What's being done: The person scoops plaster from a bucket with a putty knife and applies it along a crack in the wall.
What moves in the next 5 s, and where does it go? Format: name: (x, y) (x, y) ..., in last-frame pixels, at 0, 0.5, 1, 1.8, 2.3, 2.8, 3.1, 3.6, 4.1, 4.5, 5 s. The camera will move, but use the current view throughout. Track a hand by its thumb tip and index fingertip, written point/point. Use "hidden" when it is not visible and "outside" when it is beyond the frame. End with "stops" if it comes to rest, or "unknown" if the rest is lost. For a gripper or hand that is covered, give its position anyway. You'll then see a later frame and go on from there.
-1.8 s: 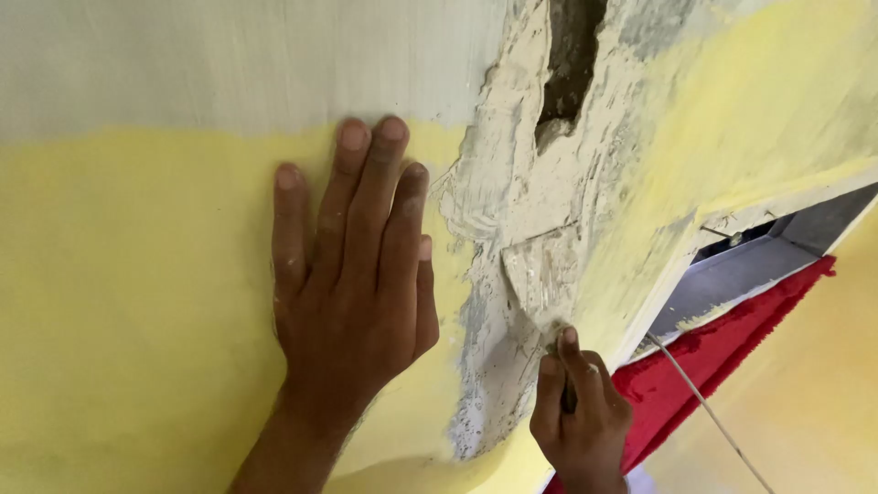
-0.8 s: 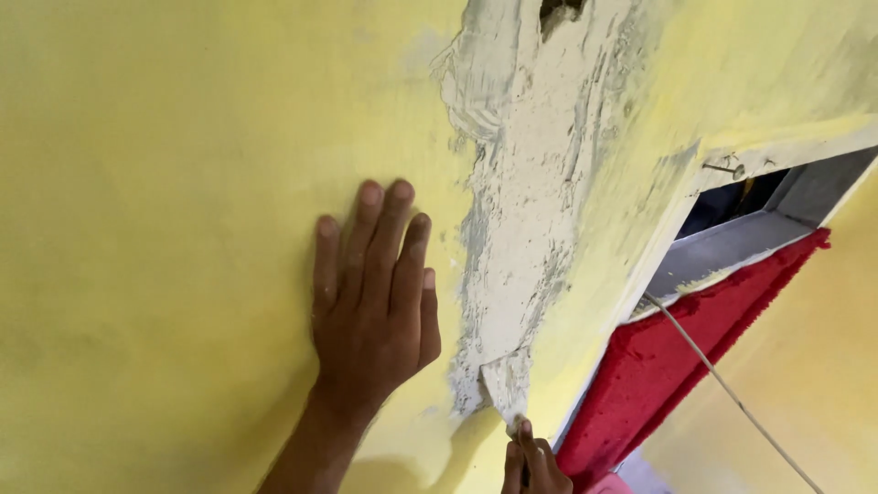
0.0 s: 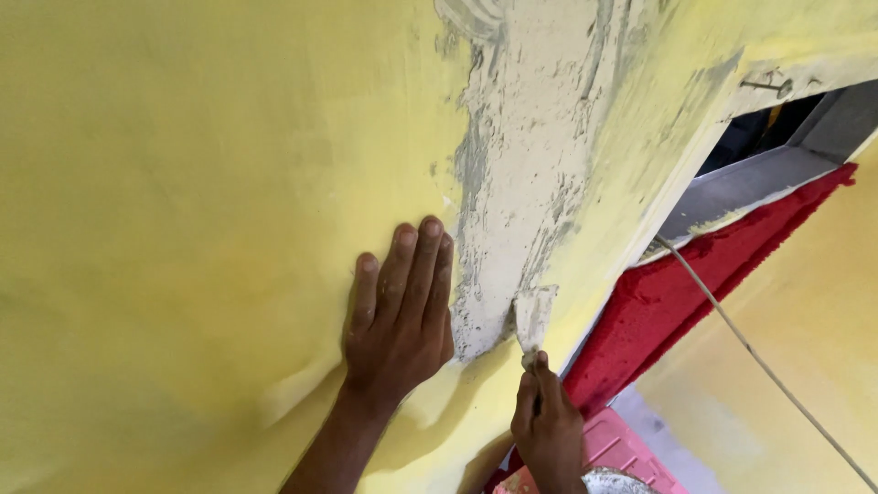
putty knife with dark handle: (531, 346) (563, 335) (504, 377) (501, 378) (537, 381) (597, 461) outside outside outside outside outside
plaster-crusted bucket: (615, 484) (615, 484) (615, 484) (615, 484) (615, 484) (615, 484) (615, 484) outside outside (707, 493) (687, 477)
left hand: (436, 286)/(436, 231) (430, 295)/(439, 245) (428, 308)/(440, 264) (430, 341)/(444, 305) (436, 366)/(438, 327) (531, 438)/(530, 395) outside/(542, 460) outside outside outside outside
right hand: (531, 377)/(540, 355) (566, 371)/(573, 355) (507, 410)/(514, 387) (499, 411)/(509, 386) (541, 423)/(541, 407) outside outside outside outside outside outside

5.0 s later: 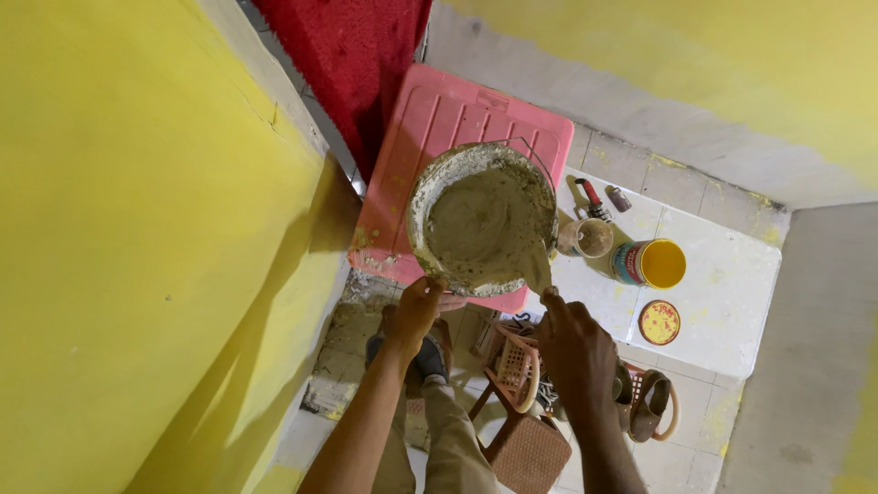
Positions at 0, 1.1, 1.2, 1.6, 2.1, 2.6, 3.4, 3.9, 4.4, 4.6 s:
putty knife with dark handle: (545, 285) (499, 235) (493, 234) (490, 231) (497, 213) (465, 188) (456, 215) (467, 204) (484, 197) (471, 214)
left hand: (442, 282)/(449, 288) (449, 284)/(449, 288) (449, 285)/(444, 288) (450, 288)/(443, 293) (452, 287)/(405, 231) (452, 279)/(409, 231) (447, 276)/(408, 234) (451, 274)/(405, 223) stops
right hand: (548, 316)/(548, 294) (508, 261)/(511, 236) (510, 260)/(505, 237) (511, 249)/(505, 231) (516, 215)/(510, 207) (479, 193)/(483, 185) (470, 229)/(476, 218) (479, 211)/(489, 203) (492, 212)/(502, 204) (500, 219)/(502, 207)

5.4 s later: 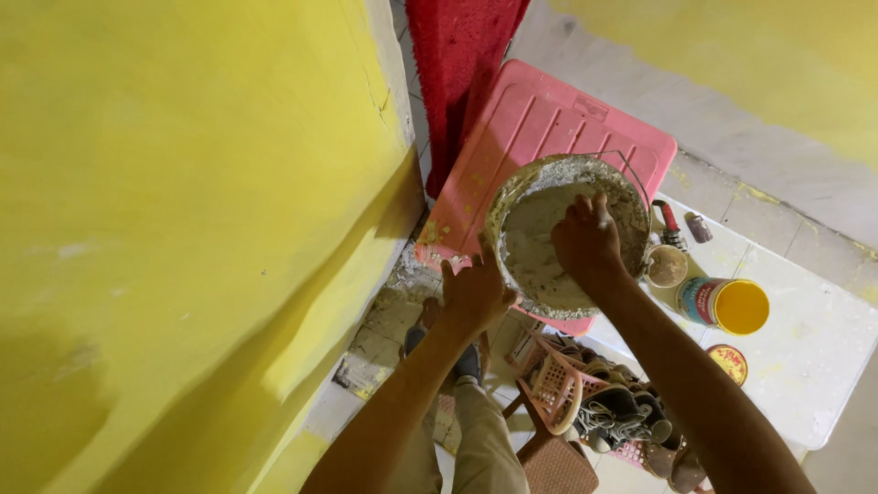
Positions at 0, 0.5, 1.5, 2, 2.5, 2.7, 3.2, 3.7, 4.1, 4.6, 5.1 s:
putty knife with dark handle: (550, 237) (535, 236) (548, 262) (583, 286) (585, 321) (591, 319) (622, 333) (682, 328) (779, 312) hidden hidden
plaster-crusted bucket: (568, 236) (564, 246) (560, 258) (570, 292) (570, 292) (570, 292) (570, 292) (570, 292) (570, 292) hidden hidden
left hand: (513, 298)/(479, 236) (511, 300)/(476, 238) (504, 311)/(470, 249) (499, 327)/(455, 273) (509, 385)/(477, 330) (509, 389)/(477, 330) (481, 389)/(451, 322) (530, 400)/(500, 295) outside/(444, 312) unknown
right hand: (566, 237)/(575, 235) (550, 242)/(557, 236) (568, 254)/(566, 248) (610, 298)/(607, 290) (606, 351)/(605, 339) (609, 351)/(599, 341) (633, 358)/(622, 358) (707, 374)/(692, 360) (814, 389)/(789, 366) unknown

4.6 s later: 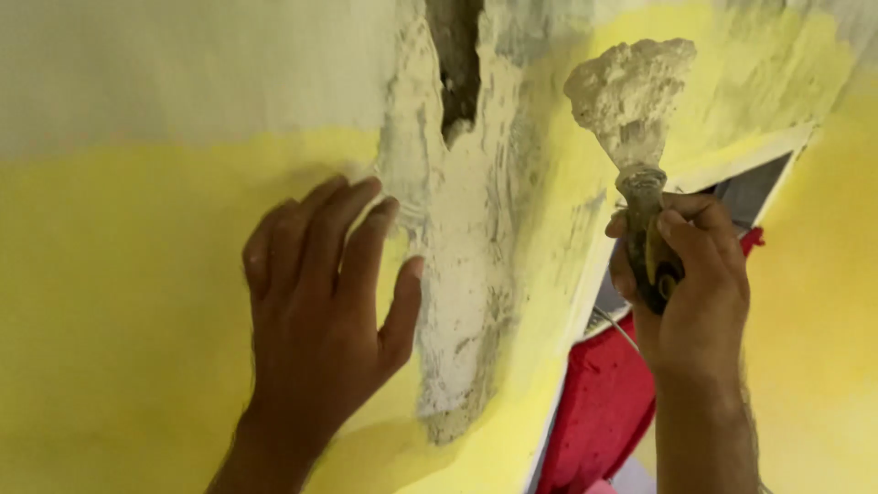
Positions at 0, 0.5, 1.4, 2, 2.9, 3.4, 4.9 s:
putty knife with dark handle: (639, 172) (513, 134) (507, 176) (527, 125) (591, 131) (528, 124) (444, 249)
left hand: (414, 262)/(388, 211) (307, 144)/(277, 80) (301, 141)/(289, 87) (300, 142)/(297, 92) (311, 144)/(297, 97) (312, 149)/(303, 99) (318, 148)/(315, 113)
right hand: (673, 218)/(665, 214) (534, 171)/(552, 142) (545, 182)/(535, 174) (588, 125)/(560, 126) (594, 172)/(615, 157) (565, 156)/(562, 131) (426, 302)/(448, 275)

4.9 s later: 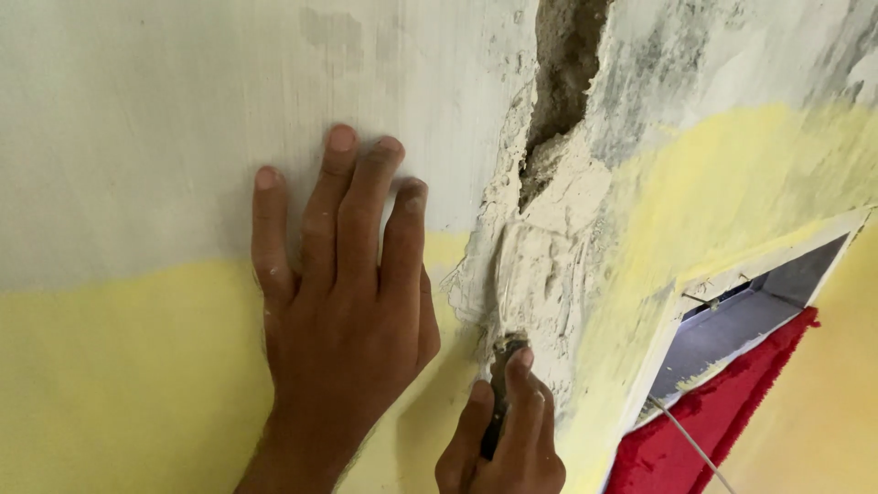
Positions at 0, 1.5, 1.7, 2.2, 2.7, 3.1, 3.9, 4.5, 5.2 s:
putty knife with dark handle: (513, 329) hidden (673, 244) (617, 138) (668, 197) (734, 197) (510, 291) (588, 138) (508, 265)
left hand: (405, 231)/(405, 194) (399, 226)/(408, 196) (409, 228)/(414, 202) (417, 242)/(418, 207) (408, 247)/(414, 208) (412, 234)/(412, 202) (397, 235)/(404, 201) (404, 246)/(415, 207) (395, 249)/(423, 228)

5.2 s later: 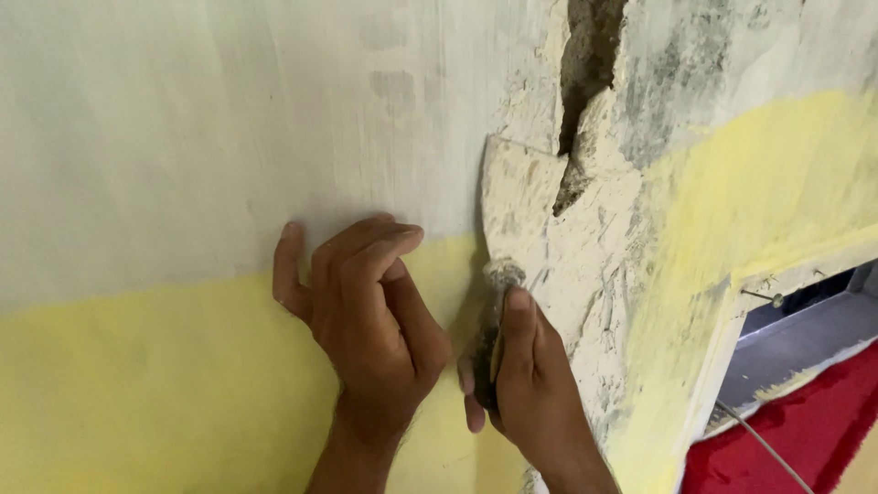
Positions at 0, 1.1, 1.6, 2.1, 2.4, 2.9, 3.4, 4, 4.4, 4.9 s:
putty knife with dark handle: (506, 268) (632, 166) (570, 280) (626, 325) (609, 263) (571, 333) (629, 398) (610, 356) (575, 443) hidden
left hand: (388, 255)/(409, 237) (400, 258)/(419, 252) (395, 254)/(412, 247) (399, 259)/(414, 253) (400, 261)/(418, 251) (401, 259)/(417, 251) (408, 257)/(424, 249) (478, 313)/(476, 256) (479, 376)/(468, 320) (471, 422)/(459, 368)
right hand: (518, 292)/(479, 338) (627, 215)/(658, 218) (557, 328)/(576, 329) (611, 369)/(637, 362) (595, 311)/(611, 311) (559, 386)/(575, 363) (632, 441)/(648, 431) (605, 405)/(617, 402) (572, 486)/(585, 462) unknown

